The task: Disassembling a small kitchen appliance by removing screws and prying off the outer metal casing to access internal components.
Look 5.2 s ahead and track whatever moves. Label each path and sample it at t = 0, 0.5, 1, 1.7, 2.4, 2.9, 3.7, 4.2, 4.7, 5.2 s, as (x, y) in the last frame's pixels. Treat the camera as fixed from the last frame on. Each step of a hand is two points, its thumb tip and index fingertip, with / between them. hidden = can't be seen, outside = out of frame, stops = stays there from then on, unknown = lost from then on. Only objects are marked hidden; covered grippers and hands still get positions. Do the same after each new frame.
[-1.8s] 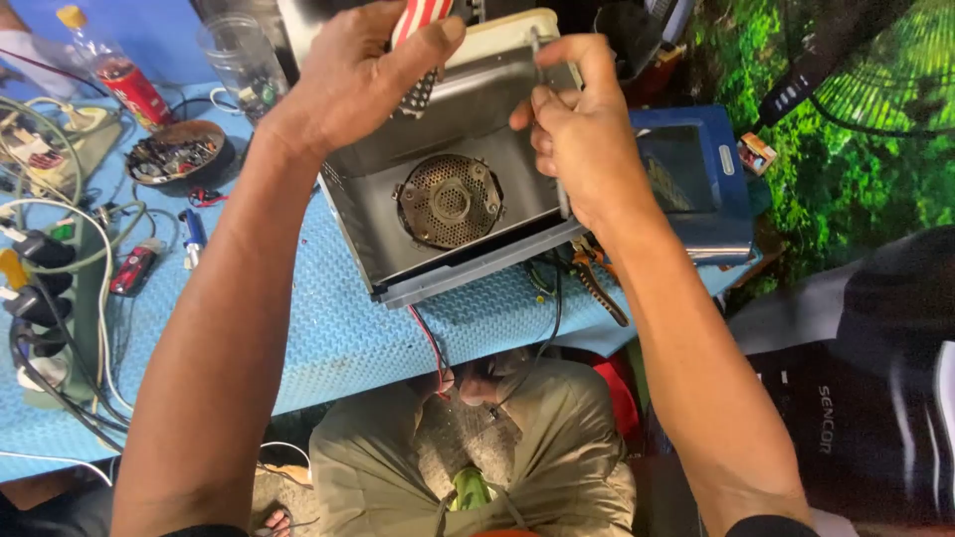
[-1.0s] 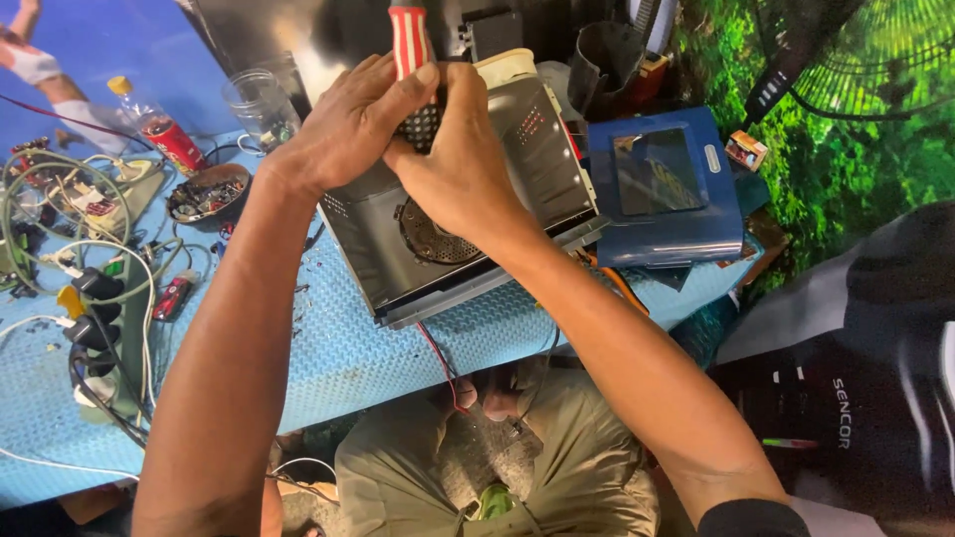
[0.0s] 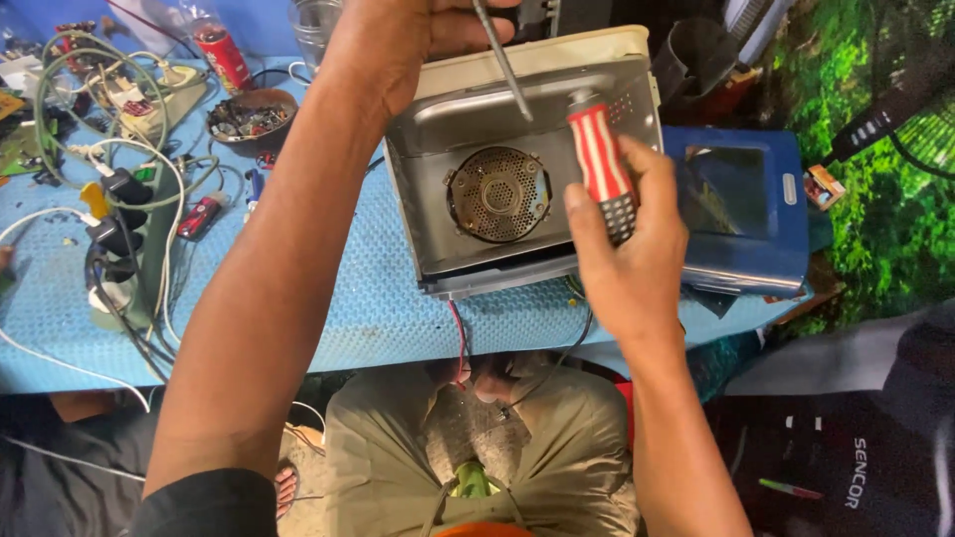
metal appliance body with cream panel: (519, 164) (519, 164) (519, 164) (550, 166) (551, 165) (551, 168) (549, 168) (533, 171) (533, 171) (545, 189)
stars-and-stripes screwdriver handle: (603, 167) (582, 193) (569, 171) (655, 233) (645, 197) (653, 195) (643, 186) (632, 184) (634, 186) (665, 246)
metal screwdriver shaft: (503, 60) (512, 59) (541, 57) (629, 128) (624, 105) (628, 105) (623, 118) (616, 104) (622, 108) (640, 150)
left hand: outside outside (537, 8)/(543, 14) (578, 102)/(597, 31) (575, 82)/(591, 30) (581, 83)/(591, 42) (599, 104)/(621, 73) (567, 75)/(553, 49) (570, 74)/(555, 53) (452, 130)/(472, 88)
right hand: (576, 199)/(614, 142) (559, 216)/(588, 161) (537, 196)/(582, 118) (638, 237)/(675, 196) (635, 199)/(661, 163) (639, 200)/(663, 168) (657, 187)/(652, 173) (653, 177)/(624, 170) (625, 182)/(641, 155) (648, 240)/(681, 209)

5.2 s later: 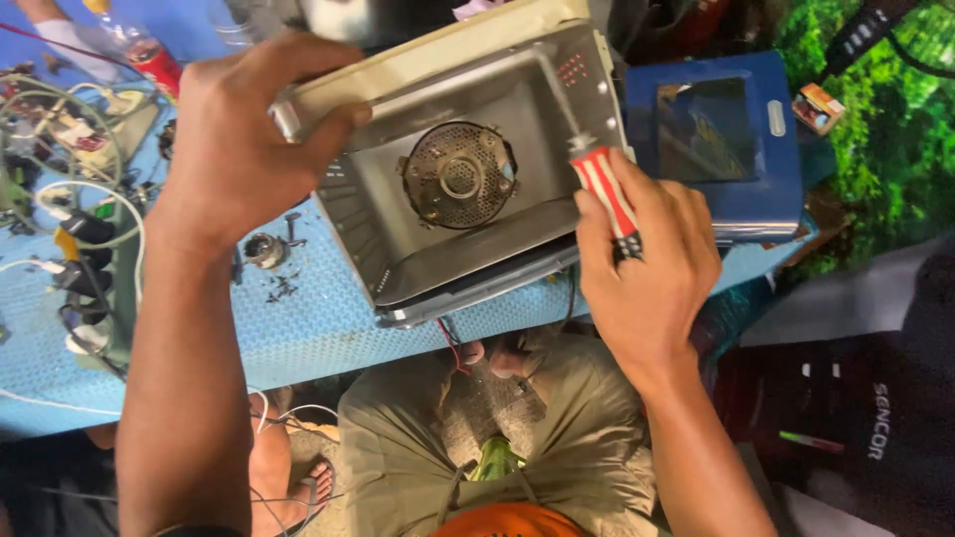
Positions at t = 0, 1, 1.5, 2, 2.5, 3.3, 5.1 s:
metal appliance body with cream panel: (463, 161) (461, 153) (458, 144) (455, 141) (441, 144) (411, 159) (404, 163)
stars-and-stripes screwdriver handle: (607, 201) (481, 227) (453, 188) (448, 176) (456, 157) (438, 150) hidden
metal screwdriver shaft: (560, 95) (400, 128) (367, 121) (357, 110) (364, 110) (341, 135) hidden
left hand: (346, 113)/(351, 60) (335, 108)/(300, 65) (343, 106)/(303, 71) (337, 98)/(297, 69) (329, 105)/(285, 75) (299, 141)/(249, 106) (424, 482)/(418, 459)
right hand: (590, 197)/(615, 157) (466, 232)/(472, 181) (429, 199)/(443, 159) (425, 187)/(435, 146) (442, 174)/(438, 138) (432, 172)/(425, 135) unknown

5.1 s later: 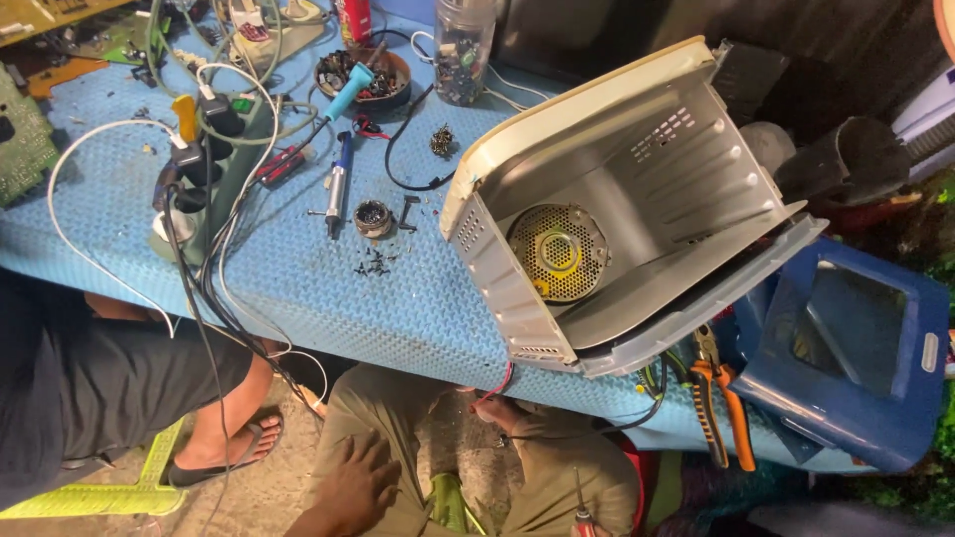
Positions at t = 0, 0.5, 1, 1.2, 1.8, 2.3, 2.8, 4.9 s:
stars-and-stripes screwdriver handle: hidden hidden outside outside (602, 532) (600, 531) (596, 526) (517, 505)
metal screwdriver shaft: hidden hidden (592, 489) (593, 487) (588, 480) (586, 478) (580, 475) (497, 470)
left hand: (394, 492)/(398, 465) (396, 494)/(399, 465) (404, 496)/(405, 468) (404, 493)/(407, 468) (405, 488)/(403, 469) (407, 488)/(404, 470) (408, 494)/(399, 471) (480, 453)/(485, 442)

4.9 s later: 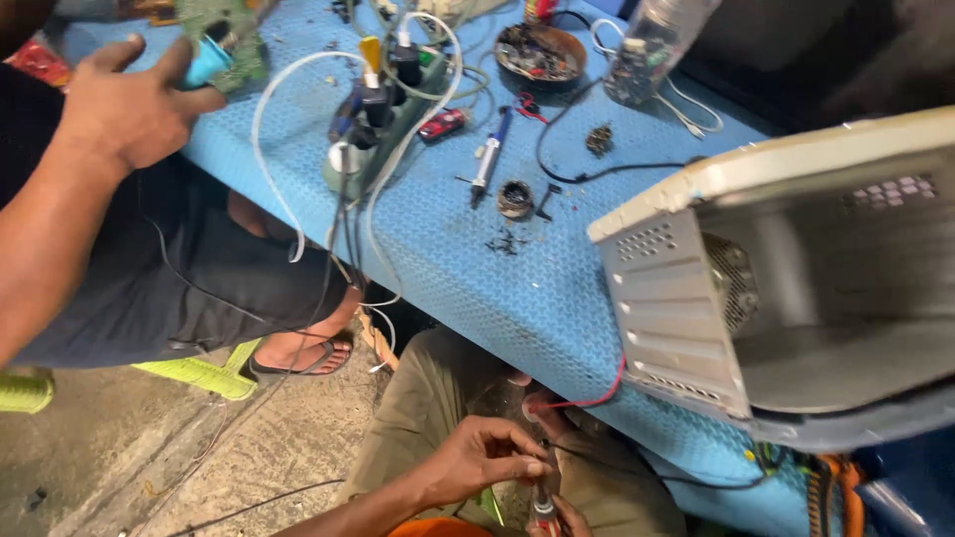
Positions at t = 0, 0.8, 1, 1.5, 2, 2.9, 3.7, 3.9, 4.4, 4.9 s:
metal appliance body with cream panel: (798, 283) (798, 283) (798, 283) (798, 283) (798, 283) (788, 274) (777, 282) stops
stars-and-stripes screwdriver handle: (548, 524) outside outside outside outside outside outside outside outside outside
metal screwdriver shaft: (539, 486) (511, 493) (519, 492) (609, 444) (714, 443) (876, 246) (846, 250) (845, 248) (851, 249) (881, 251)
left hand: (533, 472)/(540, 462) (492, 476)/(498, 461) (510, 481)/(515, 468) (604, 424)/(615, 399) (696, 408)/(725, 368) (721, 195)/(778, 101) (734, 193)/(760, 141) (732, 195)/(758, 143) (737, 192)/(758, 142) (727, 184)/(760, 117)
right hand: outside/(542, 505) outside outside/(544, 530) outside/(647, 512) outside/(749, 516) (929, 383)/(932, 305) (919, 380)/(908, 305) (913, 378)/(902, 302) (930, 386)/(911, 298) outside

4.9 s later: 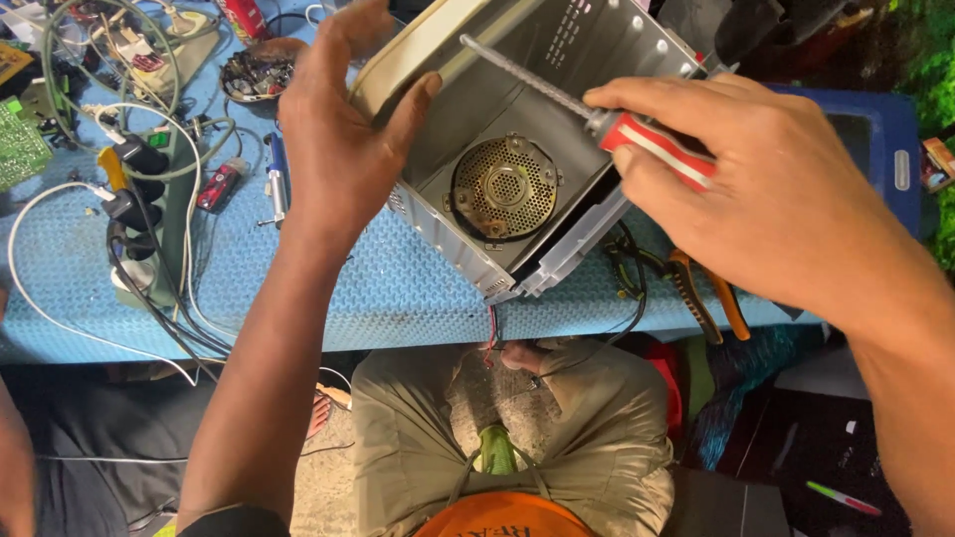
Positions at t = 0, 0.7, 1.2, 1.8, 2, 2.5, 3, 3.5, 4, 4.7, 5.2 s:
metal appliance body with cream panel: (525, 134) (505, 121) (505, 121) (505, 121) (505, 121) (488, 130) (510, 122) (514, 122) (515, 121) stops
stars-and-stripes screwdriver handle: (657, 149) (521, 372) (349, 246) (314, 265) stops
metal screwdriver shaft: (527, 76) (408, 291) (257, 273) (315, 288) (340, 287) (507, 66) (498, 101) (513, 24) (488, 66) stops
left hand: (424, 79)/(381, 10) (332, 253)/(352, 243) (150, 215)/(177, 218) (231, 256)/(253, 238) (263, 222)/(271, 213) (425, 71)/outside (410, 83)/outside (428, 79)/outside (415, 63)/outside stops
right hand: (645, 169)/(609, 97) (542, 388)/(503, 331) (383, 267)/(345, 225) (394, 328)/(366, 303) (469, 338)/(440, 303) (510, 103)/(490, 93) (521, 137)/(506, 145) (548, 49)/(541, 55) (513, 72)/(508, 89) (519, 68)/(511, 94) (516, 70)/(509, 96)

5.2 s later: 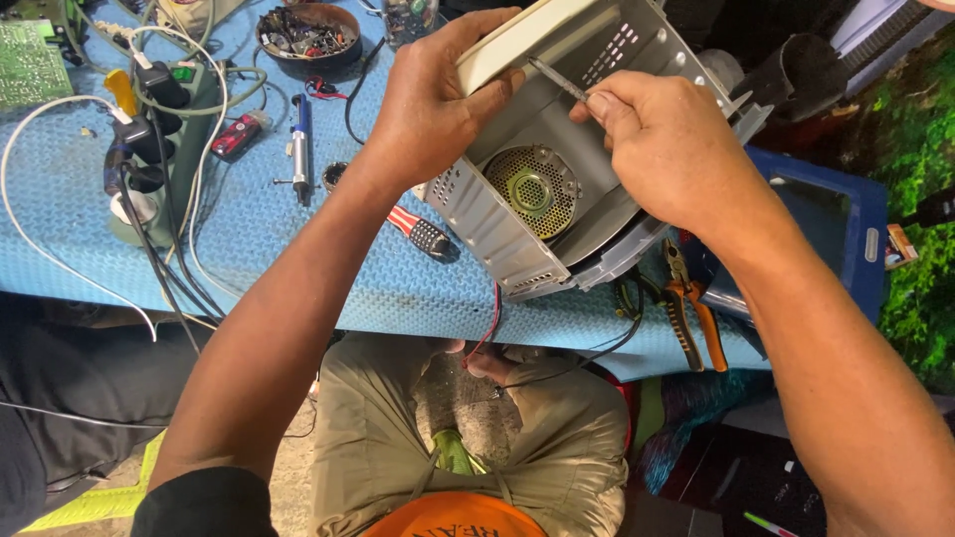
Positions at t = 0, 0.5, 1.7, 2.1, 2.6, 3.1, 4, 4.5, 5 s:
metal appliance body with cream panel: (575, 146) (573, 145) (562, 149) (557, 151) (550, 156) (548, 160) (541, 166) (536, 164) (531, 164)
metal screwdriver shaft: (575, 92) (576, 93) (573, 102) (574, 111) (562, 101) (532, 87) (504, 89) (507, 81) (505, 81)
left hand: (511, 79)/(512, 10) (509, 82)/(511, 12) (498, 88)/(501, 21) (496, 91)/(494, 31) (491, 93)/(487, 39) (478, 89)/(477, 59) (465, 91)/(459, 71) (456, 87)/(443, 69) (454, 92)/(445, 75)
right hand: (600, 102)/(582, 123) (602, 102)/(582, 127) (585, 102)/(564, 127) (574, 102)/(551, 128) (559, 106)/(545, 132) (542, 109)/(536, 116) (533, 97)/(550, 137) (517, 73)/(512, 100) (511, 75)/(509, 103)

